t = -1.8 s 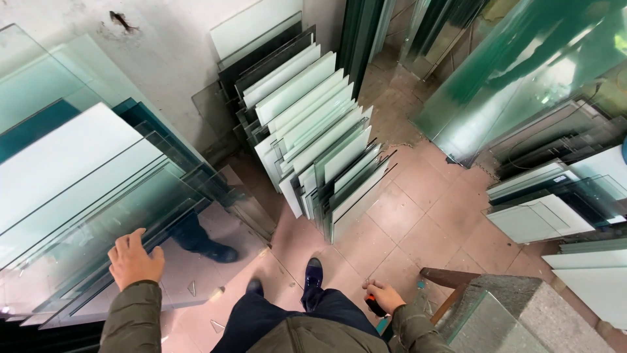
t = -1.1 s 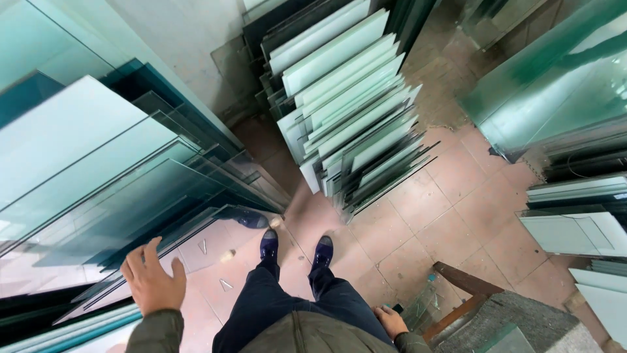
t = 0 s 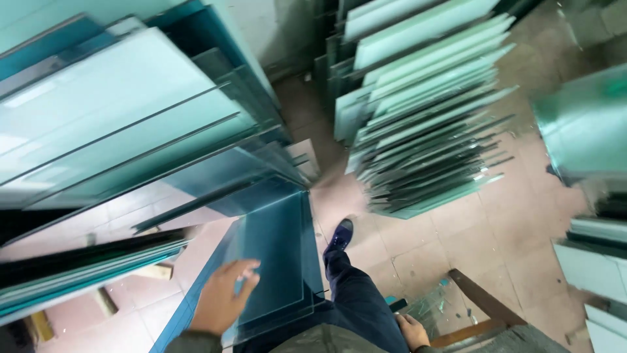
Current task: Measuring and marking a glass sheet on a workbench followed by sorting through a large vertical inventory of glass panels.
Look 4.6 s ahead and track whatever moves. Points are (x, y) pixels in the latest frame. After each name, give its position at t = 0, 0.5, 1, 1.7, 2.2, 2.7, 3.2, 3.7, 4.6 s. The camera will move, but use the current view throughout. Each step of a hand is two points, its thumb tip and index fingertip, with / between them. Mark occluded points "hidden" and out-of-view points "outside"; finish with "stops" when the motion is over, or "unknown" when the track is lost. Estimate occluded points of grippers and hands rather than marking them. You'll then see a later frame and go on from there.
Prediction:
orange and black tape measure: hidden (400, 316) (401, 309) (393, 296) (394, 305) (393, 300) (389, 299) (391, 301) (393, 305)
large clear glass sheet: (186, 181) (186, 181) (138, 226) (234, 340) stops
frosted grey glass sheet: (186, 191) (186, 191) (186, 191) (186, 191) (186, 191) (181, 189) (215, 292) (200, 313) (200, 313)
dark-edged clear glass sheets: hidden hidden hidden hidden (139, 251) (139, 251) (139, 251) (164, 219) (203, 276)
bunch of dark-tinted glass sheets: hidden hidden hidden hidden hidden hidden (147, 201) (147, 201) (173, 189)
left hand: (256, 274)/(260, 265) (168, 202)/(114, 184) (163, 211)/(140, 235) (220, 236)/(208, 200) (226, 262)/(227, 256) (150, 180)/(150, 179) (213, 307)/(210, 303) (205, 186)/(192, 177) (199, 168)/(186, 159)
right hand: (397, 310)/(393, 320) (399, 300)/(392, 302) (400, 307)/(394, 295) (390, 297)/(386, 283) (383, 312)/(387, 295) (393, 294)/(386, 286) (378, 305)/(381, 287) (389, 289)/(382, 286) (390, 289)/(384, 290)

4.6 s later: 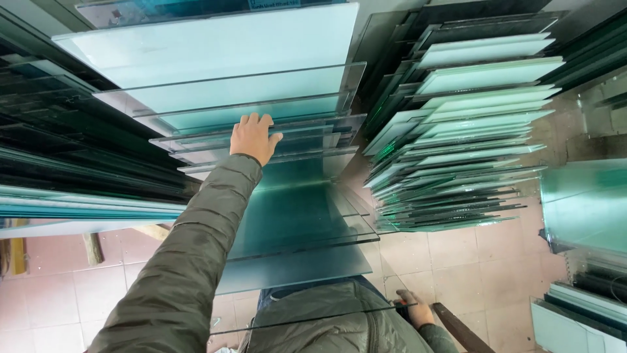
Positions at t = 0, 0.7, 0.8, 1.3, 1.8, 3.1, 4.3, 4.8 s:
orange and black tape measure: (402, 309) (396, 303) (396, 299) (399, 297) (400, 299) (394, 293) (414, 266) (352, 117)
bunch of dark-tinted glass sheets: (269, 142) (288, 180) (291, 184) (290, 194) (290, 194) (290, 194) hidden hidden
wide clear glass sheets: (235, 98) (235, 98) (235, 98) (235, 98) (244, 126) (288, 175) hidden hidden
white glass panel: (220, 57) (220, 57) (220, 57) (220, 57) (220, 57) (241, 73) (270, 195) (260, 184)
teal blue glass sheet: (201, 12) (201, 12) (201, 12) (201, 12) (201, 12) (216, 21) (282, 177) (266, 162)
left hand: (279, 135)/(269, 124) (286, 194)/(278, 191) (288, 204)/(281, 197) (276, 101)/(272, 63) (274, 99)/(268, 106) (262, 78)/(250, 19) (288, 230)/(283, 218) (299, 221)/(280, 212)
right hand: (403, 293)/(395, 294) (396, 298)/(391, 295) (397, 289)/(390, 290) (400, 282)/(392, 287) (393, 297)/(393, 287) (397, 277)/(388, 281) (416, 254)/(408, 251) (348, 108)/(341, 83)

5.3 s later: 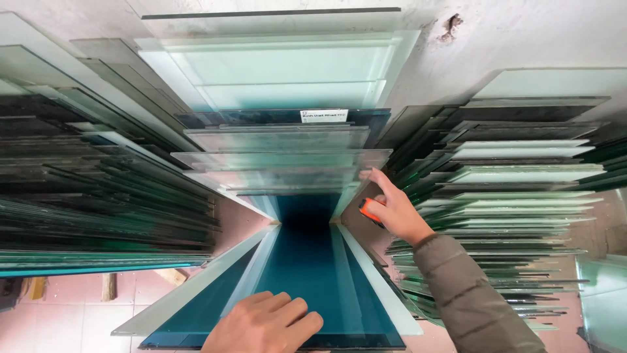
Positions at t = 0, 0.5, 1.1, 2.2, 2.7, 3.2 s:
orange and black tape measure: (372, 211) (405, 212) (396, 200) (386, 180) (402, 211) (367, 170)
white glass panel: (284, 289) (284, 295) (290, 308) (281, 305) (287, 291) (284, 296)
teal blue glass sheet: (294, 289) (289, 307) (292, 322) (284, 323) (289, 305) (287, 311)
bunch of small clear glass sheets: (284, 183) (292, 254) stops
clear and pale green glass sheets: (282, 165) (282, 165) (294, 186) (291, 237) stops
medium clear glass sheet: (279, 145) (279, 145) (279, 145) (290, 177) (296, 212) (296, 212)
hazy grey glass sheets: (277, 134) (277, 134) (277, 134) (277, 134) (277, 134) (291, 148)
left hand: (337, 352)/(308, 336) (336, 344)/(304, 337) outside/(308, 347) outside/(315, 346) (333, 339)/(305, 336) (333, 338)/(305, 340)
right hand: (368, 204)/(361, 174) (404, 198)/(394, 176) (394, 187)/(383, 167) (379, 179)/(378, 157) (397, 200)/(384, 184) (367, 160)/(357, 136)

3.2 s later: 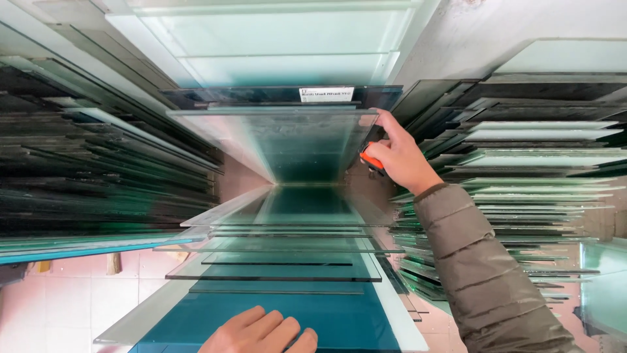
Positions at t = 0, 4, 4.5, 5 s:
orange and black tape measure: (372, 160) (394, 149) (412, 213) (437, 236)
white glass panel: (274, 309) hidden hidden (303, 275)
teal blue glass sheet: (279, 319) hidden hidden (318, 287)
hazy grey glass sheets: (284, 139) (276, 210) stops
large smoky glass sheet: hidden (290, 121) (278, 194) (259, 181)
right hand: (372, 149)/(362, 120) (395, 137)/(398, 111) (409, 204)/(392, 187) (434, 217)/(428, 189)

